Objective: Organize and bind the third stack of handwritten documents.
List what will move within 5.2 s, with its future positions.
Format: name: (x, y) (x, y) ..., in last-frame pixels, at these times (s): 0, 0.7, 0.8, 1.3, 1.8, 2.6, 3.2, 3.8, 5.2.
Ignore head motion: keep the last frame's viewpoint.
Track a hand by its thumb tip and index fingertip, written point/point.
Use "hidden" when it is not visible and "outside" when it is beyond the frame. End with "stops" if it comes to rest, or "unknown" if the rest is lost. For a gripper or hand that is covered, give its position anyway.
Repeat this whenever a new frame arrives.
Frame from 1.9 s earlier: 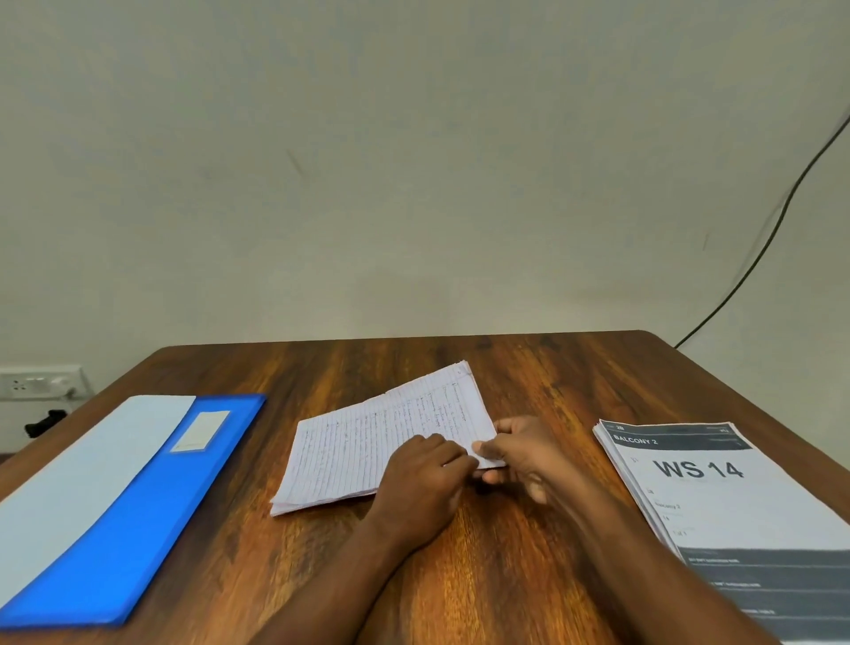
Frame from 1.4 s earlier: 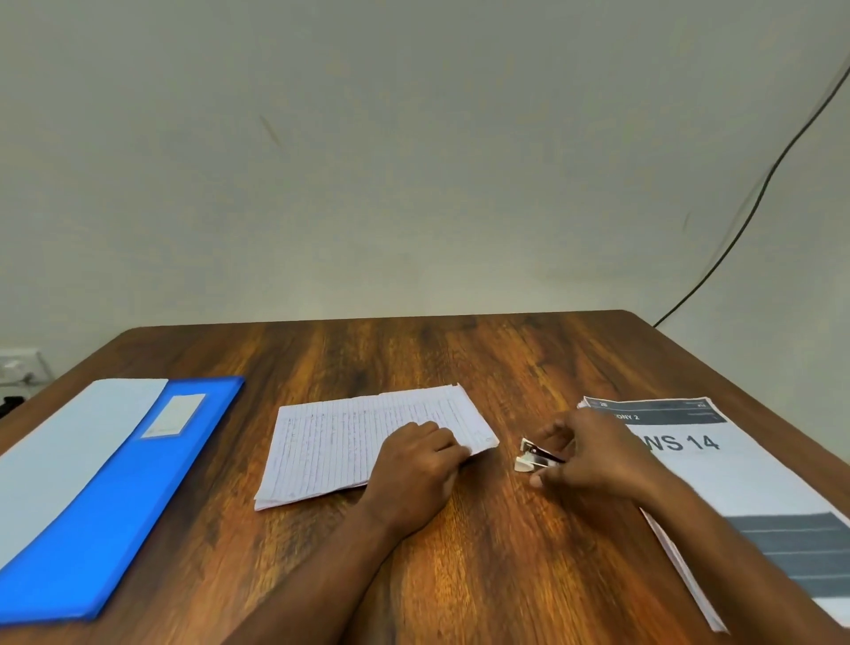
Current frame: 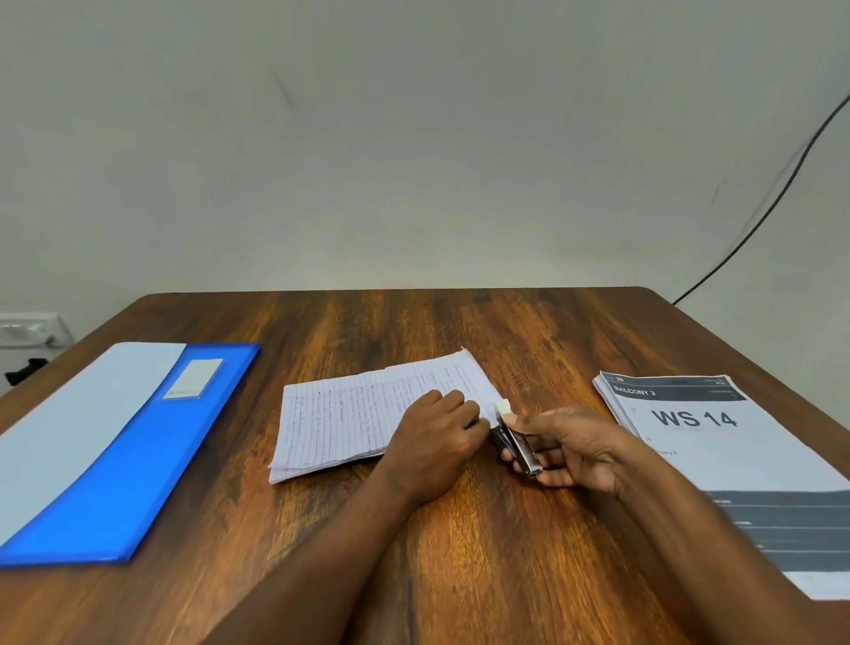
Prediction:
left hand: (479, 430)/(480, 426) (481, 427)/(475, 427) (482, 429)/(478, 426) (481, 429)/(474, 426) (481, 425)/(499, 400) (475, 422)/(479, 417) (472, 425)/(473, 425) (480, 438)/(479, 418) (483, 430)/(485, 409)

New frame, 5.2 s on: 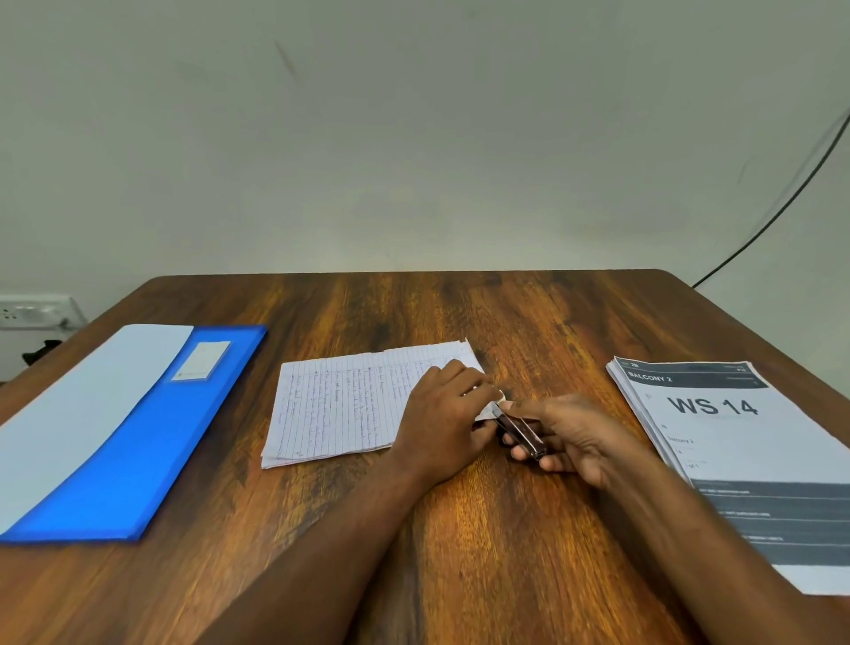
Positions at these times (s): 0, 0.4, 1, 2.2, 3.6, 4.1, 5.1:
handwritten lined paper stack: (375, 403) (374, 403) (385, 405) (385, 410) (387, 413) stops
left hand: (493, 417)/(495, 395) (497, 417)/(499, 390) (481, 407)/(475, 421) stops
right hand: (499, 403)/(503, 424) (500, 399)/(504, 423) (505, 390)/(506, 410) (509, 401)/(504, 413) (506, 386)/(500, 416) stops

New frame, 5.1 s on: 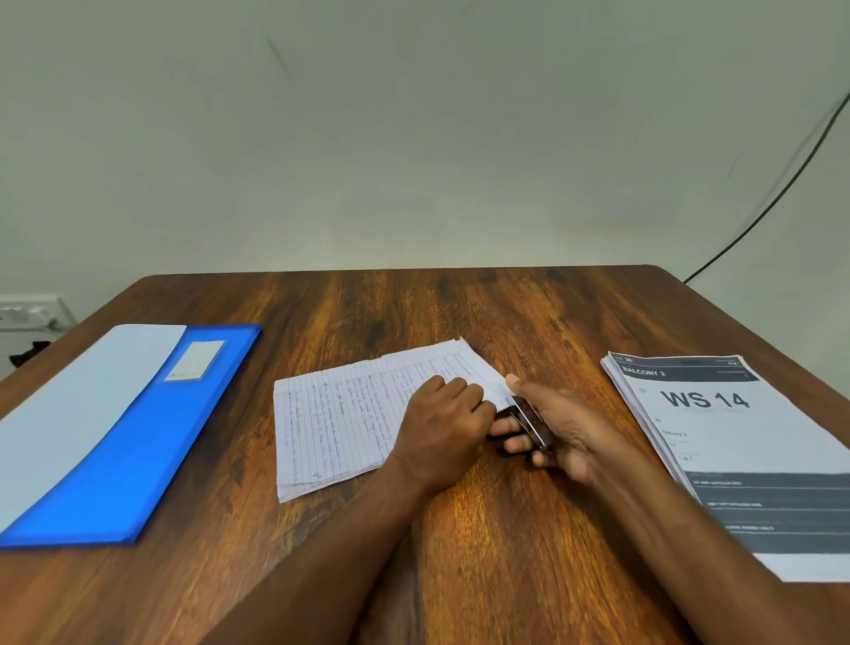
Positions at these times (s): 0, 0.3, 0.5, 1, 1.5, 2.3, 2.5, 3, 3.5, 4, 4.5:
handwritten lined paper stack: (381, 415) (382, 416) (382, 416) (385, 418) (390, 419) (466, 470) (462, 469) (490, 438) (514, 424) (686, 427) (780, 447)
small metal stapler: (530, 419) (550, 429) (569, 407) (587, 417) (601, 442) stops
left hand: (480, 411)/(472, 423) (482, 412)/(474, 419) (484, 414)/(476, 414) (483, 412)/(475, 414) (483, 396)/(474, 410) (470, 396)/(426, 346) (465, 402)/(432, 345) (449, 393)/(452, 383) (460, 377)/(463, 365) (585, 392)/(582, 389) (668, 425)/(658, 407)
right hand: (505, 376)/(496, 408) (521, 386)/(527, 418) (548, 399)/(570, 423) (561, 411)/(595, 422) (492, 387)/(502, 421) (546, 377)/(521, 371) (545, 372)/(522, 366) (557, 337)/(540, 342) (554, 402)/(555, 387) (699, 394)/(700, 386) (779, 409)/(783, 395)

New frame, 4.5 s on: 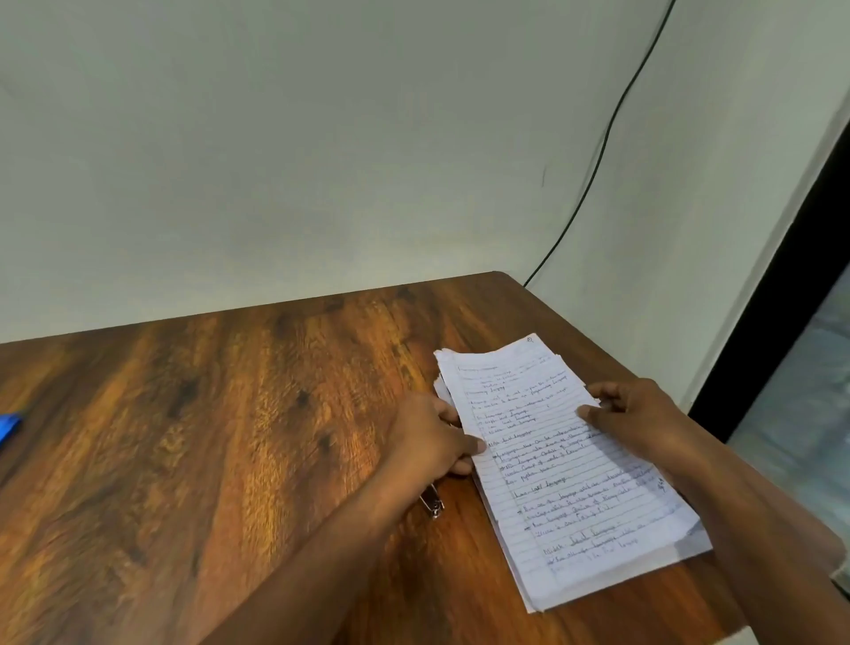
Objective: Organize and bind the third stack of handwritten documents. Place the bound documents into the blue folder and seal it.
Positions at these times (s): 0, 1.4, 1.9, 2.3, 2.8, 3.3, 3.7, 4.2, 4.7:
handwritten lined paper stack: (551, 463) (401, 463) stops
blue plastic folder with pale flap: (7, 426) (7, 426) (7, 426) (7, 426) (7, 426) outside outside outside (158, 511)
left hand: (480, 448)/(470, 429) (457, 420)/(443, 399) (275, 444)/(210, 380) (68, 499)/outside outside outside outside outside (101, 506)/(95, 441)
right hand: (575, 409)/(576, 395) (508, 411)/(525, 382) (303, 425)/(336, 369) (110, 502)/(152, 417) outside outside outside (38, 586)/(92, 547) (210, 512)/(229, 481)

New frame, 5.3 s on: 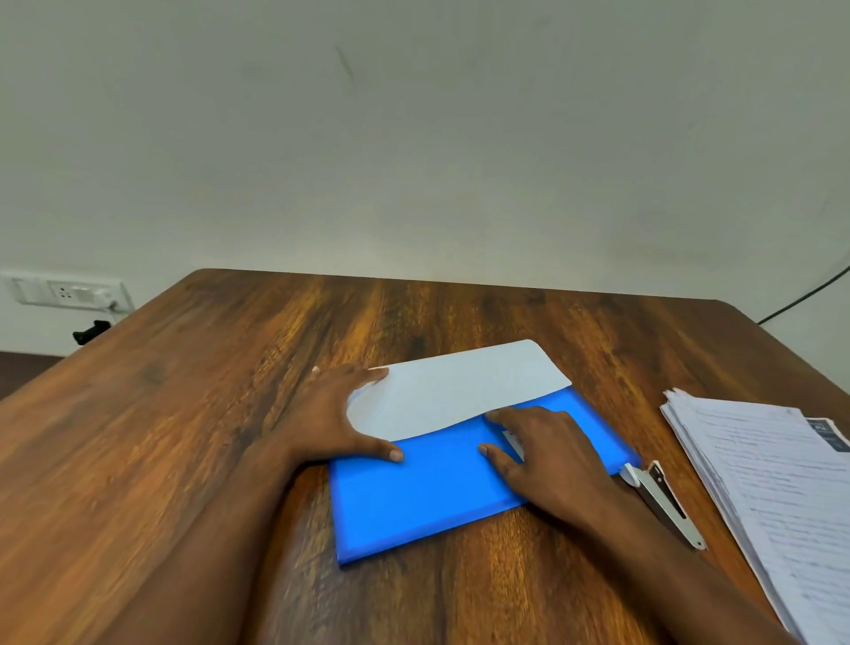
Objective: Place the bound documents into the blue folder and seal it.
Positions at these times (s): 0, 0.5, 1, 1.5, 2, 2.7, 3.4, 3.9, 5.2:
blue plastic folder with pale flap: (465, 443) (459, 438) (457, 428) (442, 433) (439, 433) (429, 439) (448, 440) (424, 453) (424, 457)
left hand: (395, 448)/(386, 368) (336, 352)/(332, 371) (307, 343)/(301, 341) (318, 378)/(293, 365) (369, 413)/(324, 373) (357, 401)/(317, 378) (354, 381)/(337, 369) (322, 381)/(319, 347) (381, 392)/(335, 363)
right hand: (481, 440)/(486, 408) (486, 447)/(487, 408) (498, 431)/(493, 407) (457, 448)/(472, 427) (499, 420)/(535, 384) (517, 443)/(563, 431) (551, 411)/(577, 408) (554, 433)/(569, 433) (813, 509)/outside

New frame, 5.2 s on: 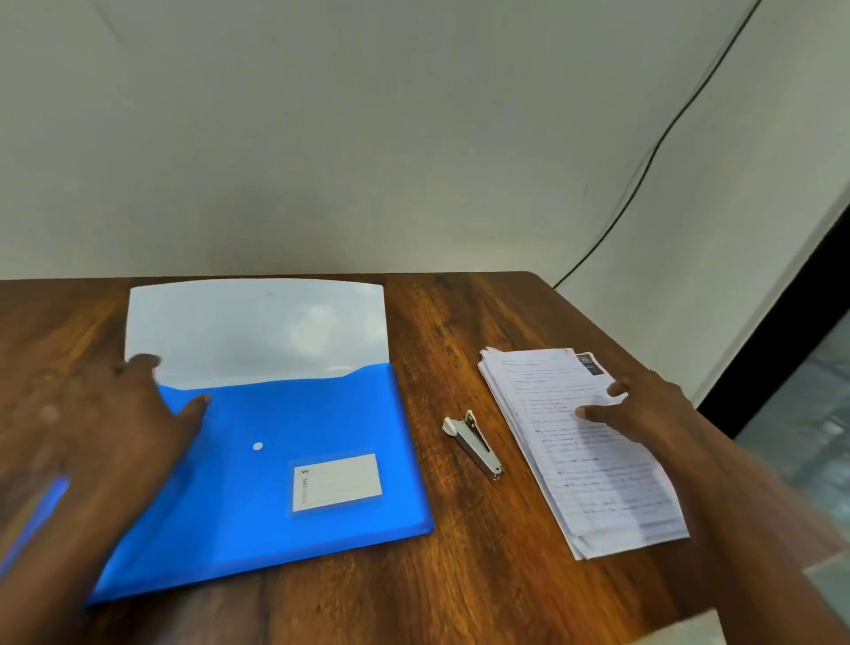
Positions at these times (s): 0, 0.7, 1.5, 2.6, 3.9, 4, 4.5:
handwritten lined paper stack: (579, 442) (586, 443) (588, 433) (439, 387) (400, 370) (397, 375) (388, 384)
blue plastic folder with pale flap: (252, 457) (252, 457) (252, 457) (263, 452) (216, 469) stops
left hand: (201, 400)/(138, 377) (546, 428)/(509, 419) (529, 411)/(515, 424) (321, 435)/(194, 407) (185, 484)/(218, 375) (204, 467)/(227, 379) (310, 396)/(275, 403)
right hand: (568, 422)/(607, 386) (576, 427)/(617, 407) (600, 400)/(616, 404) (466, 367)/(452, 349) (412, 339)/(409, 338) (409, 344)/(407, 341) (399, 350)/(394, 345)

